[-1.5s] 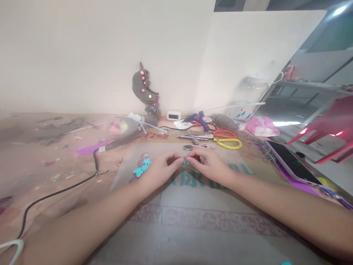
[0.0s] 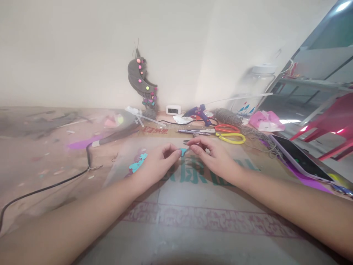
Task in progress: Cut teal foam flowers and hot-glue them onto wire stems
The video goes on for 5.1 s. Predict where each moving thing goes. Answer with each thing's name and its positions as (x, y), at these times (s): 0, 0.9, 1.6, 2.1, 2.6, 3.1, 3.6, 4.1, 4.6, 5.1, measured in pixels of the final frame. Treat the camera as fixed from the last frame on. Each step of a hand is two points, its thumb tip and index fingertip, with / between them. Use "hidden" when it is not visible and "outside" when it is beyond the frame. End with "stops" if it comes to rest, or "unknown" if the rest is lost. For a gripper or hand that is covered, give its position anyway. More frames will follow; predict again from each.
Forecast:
right hand: (191, 146)/(188, 147) (188, 153)/(185, 152) (187, 156)/(189, 158) (190, 148)/(186, 149) (190, 151)/(188, 155) (186, 152)/(188, 158) (187, 153)/(188, 160) (189, 147)/(188, 151) (188, 151)/(188, 155) (185, 155)/(186, 161)

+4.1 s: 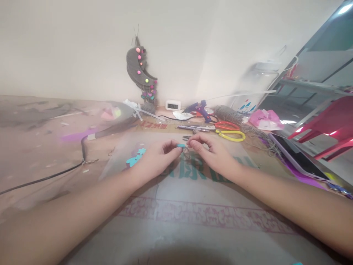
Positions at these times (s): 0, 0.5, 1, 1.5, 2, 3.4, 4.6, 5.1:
teal foam flower on a thin stem: (181, 146) (184, 149) (182, 145) (182, 145) (183, 147) (181, 144) (180, 141) (178, 138)
blue hot glue gun: (198, 107) (198, 107) (198, 107) (198, 107) (198, 108) (222, 138) (222, 145) (217, 148)
left hand: (185, 149)/(180, 156) (184, 148)/(180, 155) (181, 144)/(176, 151) (181, 144)/(177, 151) (182, 146)/(178, 152) (180, 145)/(177, 151) (180, 141)/(179, 147) (178, 138)/(175, 145)
right hand: (190, 142)/(187, 147) (188, 147)/(187, 151) (185, 151)/(186, 157) (201, 128)/(200, 127) (199, 114)/(201, 111) (212, 145)/(210, 147) (207, 157)/(201, 155) (205, 154)/(207, 158)

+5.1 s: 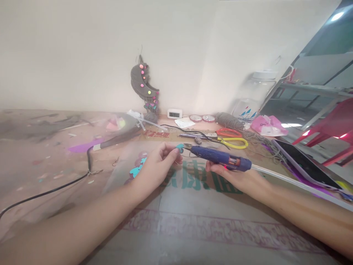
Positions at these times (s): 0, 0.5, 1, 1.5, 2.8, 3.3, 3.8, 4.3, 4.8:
blue hot glue gun: (220, 157) (218, 157) (218, 157) (218, 157) (219, 157) (218, 155) (218, 156) (221, 148) (208, 111)
right hand: (207, 163)/(210, 167) (206, 163)/(213, 167) (206, 163)/(213, 167) (206, 162)/(212, 166) (207, 163)/(214, 166) (206, 162)/(210, 164) (206, 162)/(213, 166) (213, 153)/(214, 163) (205, 117)/(206, 119)

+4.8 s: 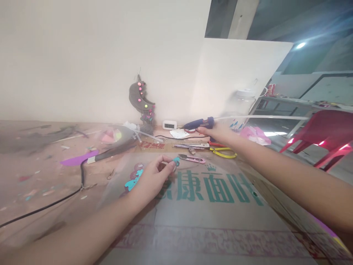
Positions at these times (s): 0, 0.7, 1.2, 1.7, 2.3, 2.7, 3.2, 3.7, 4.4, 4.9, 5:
teal foam flower on a thin stem: (176, 160) (177, 161) (176, 161) (176, 159) (177, 163) (177, 165) (179, 167) (177, 164) (180, 166) (182, 170) (183, 172)
blue hot glue gun: (200, 124) (192, 128) stops
left hand: (176, 162)/(173, 167) (177, 162)/(173, 168) (176, 161)/(173, 167) (176, 160)/(173, 165) (176, 165)/(173, 168) (176, 166)/(174, 168) (178, 168)/(176, 170) (178, 164)/(173, 166) (183, 170)/(176, 177) (176, 165)/(176, 154) (179, 167)/(181, 158)
right hand: (197, 129)/(199, 130) (191, 134)/(193, 132) (193, 135)/(196, 132) (179, 174)/(188, 169) (188, 167)/(187, 167) (185, 176)/(186, 180) (188, 167)/(187, 171) (193, 158)/(195, 161) (185, 165)/(184, 170) (186, 170)/(188, 174) (186, 170)/(188, 176)

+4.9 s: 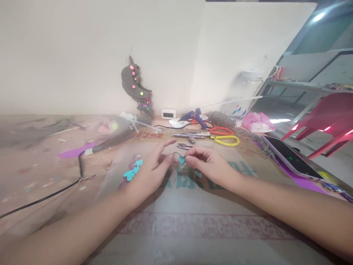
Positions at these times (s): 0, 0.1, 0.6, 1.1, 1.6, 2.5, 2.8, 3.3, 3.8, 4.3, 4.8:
left hand: (175, 155)/(175, 144) (177, 156)/(180, 147) (178, 158)/(179, 165) (180, 157)/(181, 160) (180, 165)/(177, 174) (180, 163)/(175, 179) (181, 165)/(181, 169) (180, 167)/(181, 173) (180, 163)/(178, 177) (181, 167)/(180, 177) (179, 165)/(176, 178)
right hand: (185, 159)/(187, 164) (185, 160)/(187, 165) (183, 165)/(186, 171) (186, 160)/(187, 165) (183, 161)/(181, 161) (185, 161)/(185, 162) stops

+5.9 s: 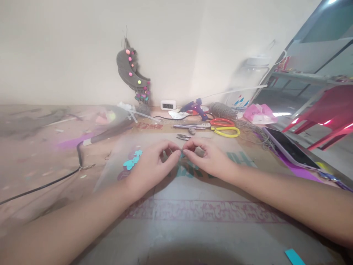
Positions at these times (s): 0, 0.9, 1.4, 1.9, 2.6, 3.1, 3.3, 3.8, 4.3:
left hand: (178, 153)/(180, 156) (177, 155)/(178, 160) (178, 155)/(179, 160) (179, 152)/(180, 159) (180, 157)/(179, 165) stops
right hand: (185, 152)/(186, 155) (187, 144)/(192, 151) (186, 145)/(184, 147) (185, 149)/(185, 152) (184, 152)/(185, 155) (183, 151)/(184, 154) (184, 146)/(183, 153) (184, 153)/(184, 155) (185, 150)/(185, 156)

